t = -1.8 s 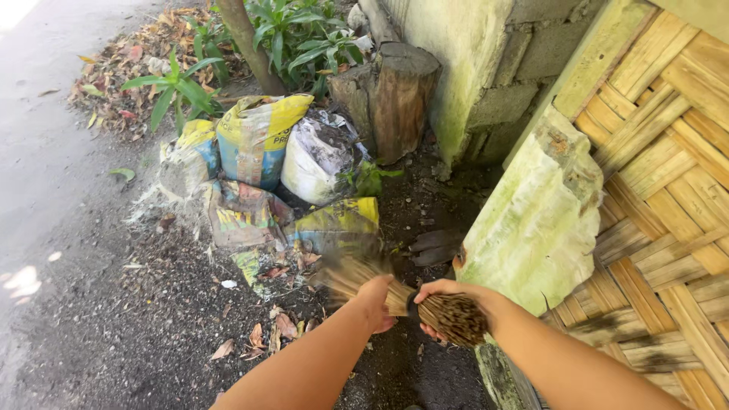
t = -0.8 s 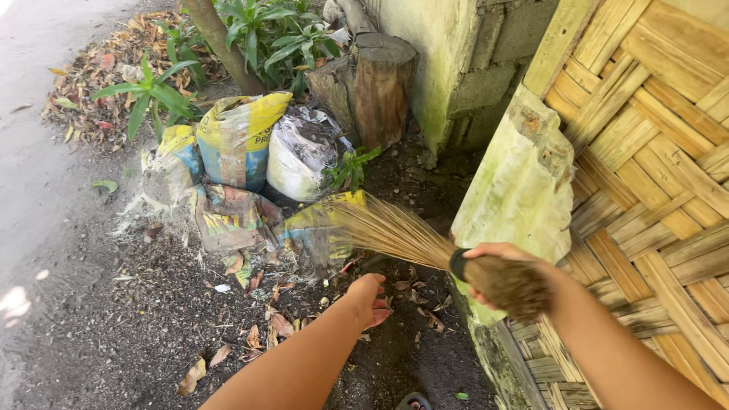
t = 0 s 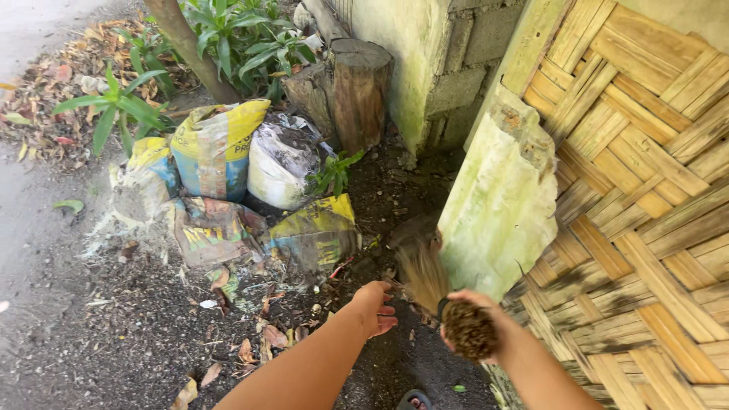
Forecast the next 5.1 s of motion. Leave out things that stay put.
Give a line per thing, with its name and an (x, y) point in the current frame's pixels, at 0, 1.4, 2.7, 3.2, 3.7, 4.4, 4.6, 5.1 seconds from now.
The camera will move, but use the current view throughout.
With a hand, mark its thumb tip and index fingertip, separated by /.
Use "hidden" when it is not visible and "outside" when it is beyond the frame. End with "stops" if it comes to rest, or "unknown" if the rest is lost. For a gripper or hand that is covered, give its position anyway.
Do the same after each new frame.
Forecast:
stick broom with black band: (442, 301) (321, 340) (302, 335) (433, 376) (474, 383) (492, 400) outside outside
left hand: (386, 285)/(390, 297) (308, 315)/(317, 329) (316, 310)/(323, 320) (408, 341)/(411, 355) (420, 346)/(426, 355) (399, 363)/(407, 366) (365, 374)/(375, 377) (328, 384)/(341, 389)
right hand: (453, 296)/(447, 319) (329, 336)/(324, 359) (316, 343)/(313, 371) (443, 368)/(435, 394) (480, 386)/(474, 404) (502, 402)/outside outside outside

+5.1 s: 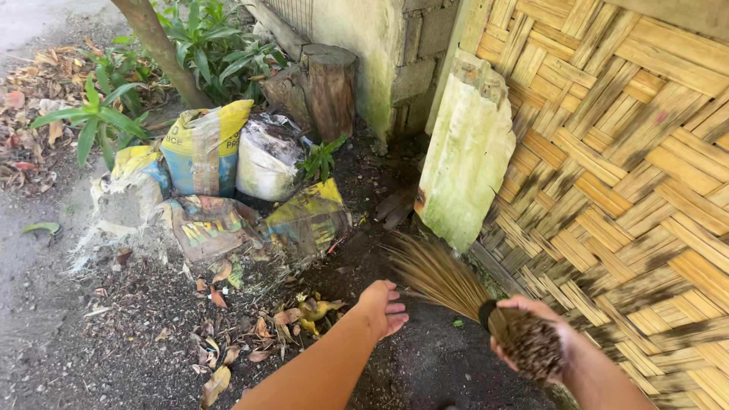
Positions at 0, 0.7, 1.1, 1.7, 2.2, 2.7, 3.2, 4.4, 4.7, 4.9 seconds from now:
stick broom with black band: (478, 307) (483, 325) (343, 335) (332, 365) (322, 285) (365, 270) (384, 255) (336, 216) (284, 244) (253, 283)
left hand: (391, 287)/(398, 296) (406, 317)/(413, 326) (348, 315)/(364, 341) (336, 341)/(353, 355) (340, 265)/(347, 275) (389, 247)/(399, 260) (388, 238)/(401, 249) (343, 204)/(352, 213) (289, 239)/(304, 250) (258, 276)/(275, 280)
right hand: (500, 307)/(493, 326) (505, 322)/(488, 340) (357, 324)/(348, 345) (329, 355)/(318, 384) (348, 277)/(342, 305) (391, 248)/(396, 281) (390, 236)/(389, 258) (352, 193)/(359, 218) (281, 235)/(275, 254) (249, 270)/(250, 291)

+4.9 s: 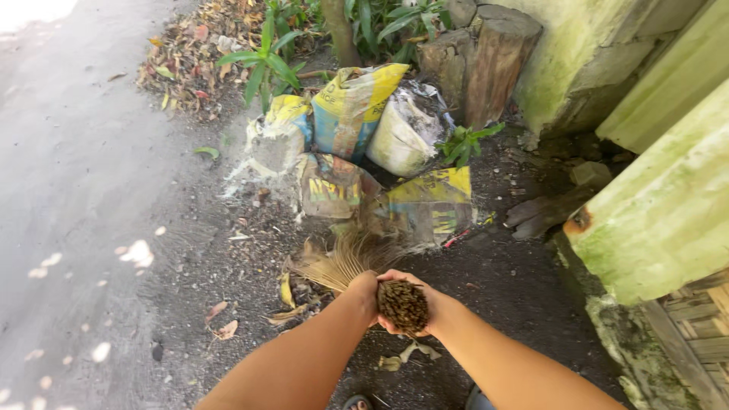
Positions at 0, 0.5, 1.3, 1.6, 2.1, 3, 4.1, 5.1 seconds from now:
stick broom with black band: (376, 282) (373, 257) (361, 305) (346, 337) (418, 339) (359, 409) outside (336, 301)
left hand: (377, 271)/(393, 280) (393, 252)/(398, 267) (379, 295)/(389, 315) (375, 308)/(387, 325) (419, 322)/(435, 346) (350, 385)/outside (287, 377)/(294, 403) (335, 271)/(347, 284)
right hand: (382, 274)/(380, 297) (384, 262)/(374, 288) (364, 309)/(350, 335) (384, 333)/(374, 375) (416, 356)/(397, 378) (353, 404)/outside outside (379, 323)/(377, 349)

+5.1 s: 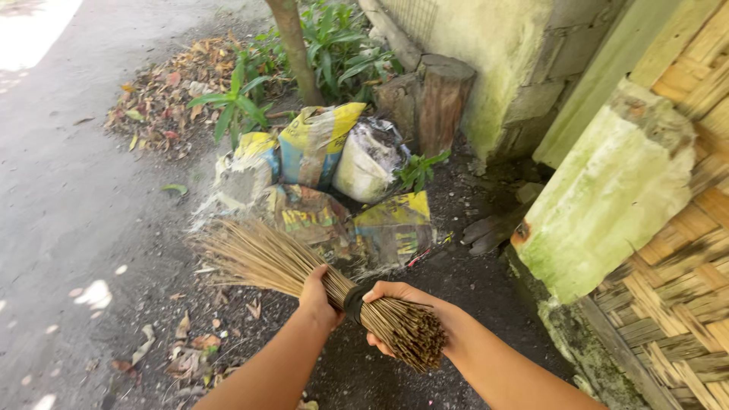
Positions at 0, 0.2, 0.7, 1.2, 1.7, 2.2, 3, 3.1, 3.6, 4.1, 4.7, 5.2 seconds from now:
stick broom with black band: (330, 288) (343, 255) (316, 157) (314, 85) (301, 57) (318, 60) (283, 40) (278, 47) (263, 43) (254, 70) (239, 94) (262, 112)
left hand: (326, 267)/(338, 280) (335, 235)/(337, 243) (316, 148)/(320, 153) (319, 84)/(328, 102) (307, 55)/(316, 66) (320, 66)/(327, 75) (286, 43)/(290, 51) (281, 47)/(284, 54) (267, 45)/(272, 55) (257, 72)/(264, 82) (250, 96)/(251, 111) (269, 113)/(276, 123)
right hand: (371, 293)/(371, 318) (375, 257)/(375, 278) (333, 162)/(332, 182) (313, 73)/(307, 88) (307, 47)/(306, 65) (321, 54)/(313, 69) (279, 27)/(268, 35) (268, 25)/(255, 28) (260, 32)/(252, 45) (253, 62)/(249, 78) (252, 83)/(253, 101) (266, 98)/(264, 108)

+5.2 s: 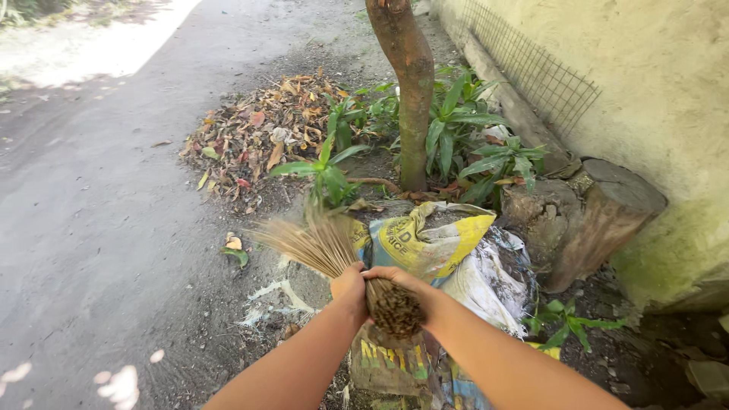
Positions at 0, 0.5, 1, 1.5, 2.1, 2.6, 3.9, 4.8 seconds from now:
stick broom with black band: (353, 273) (377, 268) (400, 240) (423, 241) (356, 253) (330, 210) (429, 199) (414, 218)
left hand: (360, 262)/(365, 271) (350, 243)/(361, 252) (377, 216)/(371, 225) (400, 223)/(393, 248) (361, 240)/(372, 253) (329, 200)/(336, 214) (439, 199)/(444, 205) (414, 219)/(420, 227)
right hand: (368, 272)/(363, 289) (425, 280)/(398, 266) (449, 290)/(433, 249) (425, 242)/(427, 259) (363, 252)/(363, 273) (357, 226)/(350, 218) (442, 207)/(436, 216) (413, 214)/(403, 224)

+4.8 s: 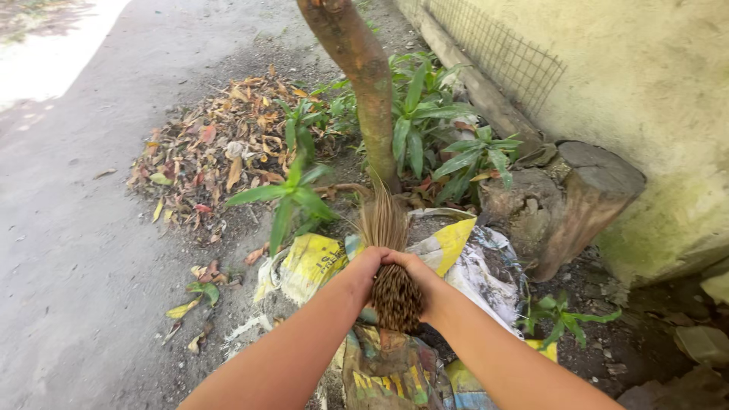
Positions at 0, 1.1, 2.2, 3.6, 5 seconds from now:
stick broom with black band: (390, 251) (353, 242) (294, 406) outside outside
left hand: (389, 249)/(398, 255) (365, 236)/(370, 254) (310, 388)/(293, 381) outside outside
right hand: (387, 251)/(378, 264) (361, 250)/(356, 265) outside outside outside

